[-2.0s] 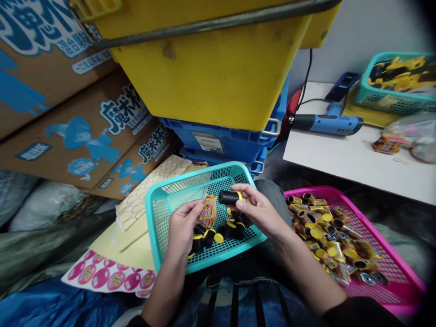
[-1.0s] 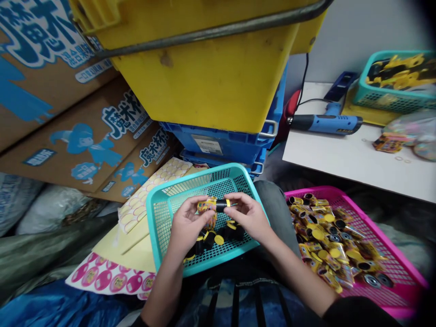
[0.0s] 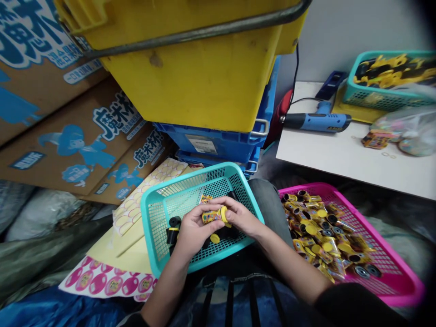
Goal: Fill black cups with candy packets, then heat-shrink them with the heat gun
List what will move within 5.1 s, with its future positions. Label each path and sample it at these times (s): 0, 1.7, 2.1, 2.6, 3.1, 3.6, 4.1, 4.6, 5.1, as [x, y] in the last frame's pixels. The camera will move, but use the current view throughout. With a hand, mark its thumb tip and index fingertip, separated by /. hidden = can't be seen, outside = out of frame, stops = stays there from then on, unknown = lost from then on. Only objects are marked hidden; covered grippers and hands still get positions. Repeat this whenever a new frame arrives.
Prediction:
black cup with yellow lid: [232, 195] [232, 195] [232, 195] [232, 195] [233, 196] [228, 203] [225, 212] [220, 211] [218, 217]
yellow printed candy wrapper: hidden hidden [200, 217] [205, 215] [207, 213] [215, 215] [213, 216] [213, 214] [214, 219]
left hand: [223, 222]/[218, 209] [210, 225]/[214, 226] [199, 215]/[197, 213] [205, 215]/[196, 205] [205, 210]/[202, 208] [213, 214]/[211, 213] [213, 211]/[213, 209] [220, 216]/[216, 209] [225, 223]/[220, 213]

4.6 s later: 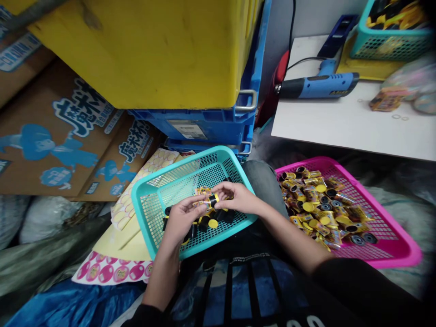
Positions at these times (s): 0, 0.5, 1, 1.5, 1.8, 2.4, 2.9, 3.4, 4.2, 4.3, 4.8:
black cup with yellow lid: [211, 200] [208, 206] [210, 209] hidden hidden hidden hidden hidden hidden hidden hidden
black cup with yellow lid: hidden hidden hidden hidden hidden hidden [217, 194] [214, 196] [212, 207] [213, 208] [216, 214]
yellow printed candy wrapper: hidden hidden hidden hidden hidden [201, 202] [200, 205] [203, 203] [207, 209] [207, 210] [212, 214]
left hand: [209, 205]/[206, 198] [215, 212]/[210, 202] [217, 213]/[212, 203] [203, 197]/[203, 194] [203, 203]/[200, 196] [203, 201]/[196, 198] [197, 203]/[199, 200] [202, 201]/[206, 195] [219, 213]/[214, 201] [219, 214]/[214, 203] [226, 219]/[221, 209]
right hand: [215, 209]/[212, 196] [216, 198]/[202, 200] [220, 197]/[204, 198] [293, 194]/[294, 191] [225, 202]/[222, 199] [200, 196]/[208, 199] [218, 201]/[215, 191] [216, 202]/[215, 193] [220, 202]/[209, 200] [220, 203]/[210, 200] [225, 205]/[207, 204]

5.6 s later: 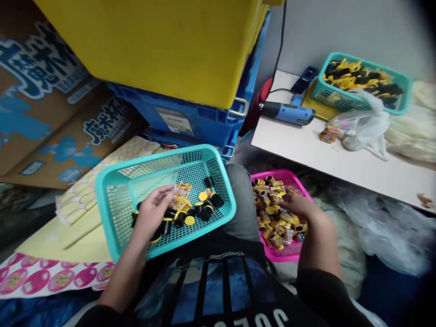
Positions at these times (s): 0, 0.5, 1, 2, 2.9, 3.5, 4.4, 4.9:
black cup with yellow lid: hidden hidden hidden [195, 194] [195, 179] [191, 190] [183, 206] hidden
left hand: [175, 193]/[174, 188] [179, 203]/[178, 199] [160, 198]/[162, 197] [171, 202]/[169, 189] [168, 192]/[171, 189] [174, 196]/[176, 190] [187, 206]/[183, 189] [178, 198]/[178, 190]
right hand: [275, 198]/[277, 198] [188, 193]/[188, 190] [193, 213]/[185, 211] [178, 197]/[183, 201] [201, 185]/[199, 174] [192, 193]/[192, 182] [192, 211]/[185, 194] [249, 190]/[250, 184]

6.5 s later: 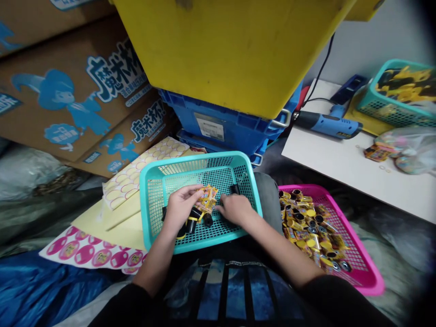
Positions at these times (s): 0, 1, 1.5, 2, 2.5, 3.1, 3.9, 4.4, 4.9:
black cup with yellow lid: hidden [218, 194] [212, 201] [213, 201] [281, 197] hidden hidden hidden hidden
yellow printed candy wrapper: [206, 200] [208, 194] [206, 202] [208, 202] [275, 198] hidden hidden hidden hidden
left hand: [206, 192]/[203, 186] [205, 193]/[203, 191] [218, 207]/[214, 196] [217, 204]/[214, 196] [218, 202]/[220, 193] [206, 199]/[209, 198] [194, 188]/[195, 184] [209, 204]/[208, 195] [203, 193]/[205, 188]
right hand: [215, 204]/[221, 202] [223, 195]/[221, 189] [223, 195]/[211, 191] [226, 197]/[216, 192] [281, 204]/[278, 192] [236, 189]/[232, 186] [230, 208]/[232, 207] [239, 212]/[237, 209] [228, 207]/[229, 196]

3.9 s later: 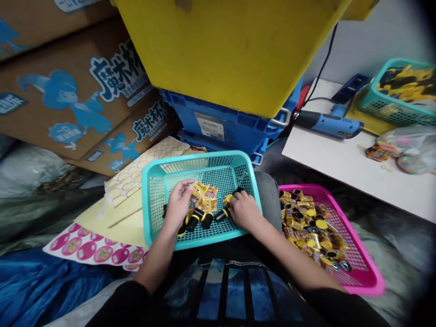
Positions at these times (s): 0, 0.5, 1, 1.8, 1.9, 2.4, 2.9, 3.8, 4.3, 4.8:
black cup with yellow lid: hidden hidden [227, 199] [226, 202] [229, 198] [236, 204] [232, 208] [216, 200] [211, 192] [219, 184]
yellow printed candy wrapper: hidden hidden [206, 204] [212, 193] [210, 192] [209, 193] [206, 194] [193, 193] [197, 194] [200, 192]
left hand: [194, 186]/[195, 182] [208, 202]/[208, 193] [203, 190]/[205, 186] [212, 189]/[205, 178] [209, 188]/[202, 177] [207, 189]/[203, 181] [203, 189]/[200, 181] [189, 190]/[186, 180] [192, 191]/[191, 178] [197, 184]/[191, 169]
right hand: [230, 207]/[232, 205] [239, 211]/[237, 207] [227, 205]/[229, 194] [224, 191]/[223, 193] [231, 189]/[226, 191] [234, 190]/[229, 188] [228, 192]/[217, 187] [210, 188]/[206, 184] [198, 192]/[203, 195] [202, 182]/[212, 192]

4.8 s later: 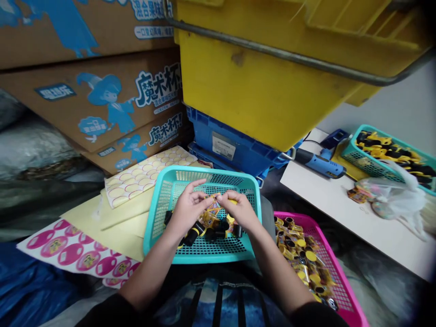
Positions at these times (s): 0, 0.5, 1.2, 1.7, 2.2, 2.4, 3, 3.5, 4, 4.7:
black cup with yellow lid: [232, 201] [237, 193] [224, 203] [223, 210] [221, 211] [218, 212] [244, 218] hidden hidden hidden
yellow printed candy wrapper: [213, 205] [217, 202] [213, 204] [218, 211] [216, 212] [214, 211] [238, 219] hidden hidden hidden
left hand: [213, 197]/[206, 182] [213, 194]/[211, 193] [226, 209]/[221, 199] [231, 218]/[227, 206] [229, 218]/[224, 205] [228, 218]/[223, 206] [230, 210]/[231, 206] [214, 244]/[217, 232] [211, 218]/[210, 211] [210, 216]/[213, 216]
right hand: [218, 196]/[224, 207] [246, 195]/[244, 187] [231, 206]/[227, 199] [235, 205]/[220, 203] [231, 208]/[221, 206] [226, 209]/[218, 206] [249, 225]/[246, 206] [266, 224]/[259, 218] [231, 213]/[232, 200] [237, 217]/[232, 208]

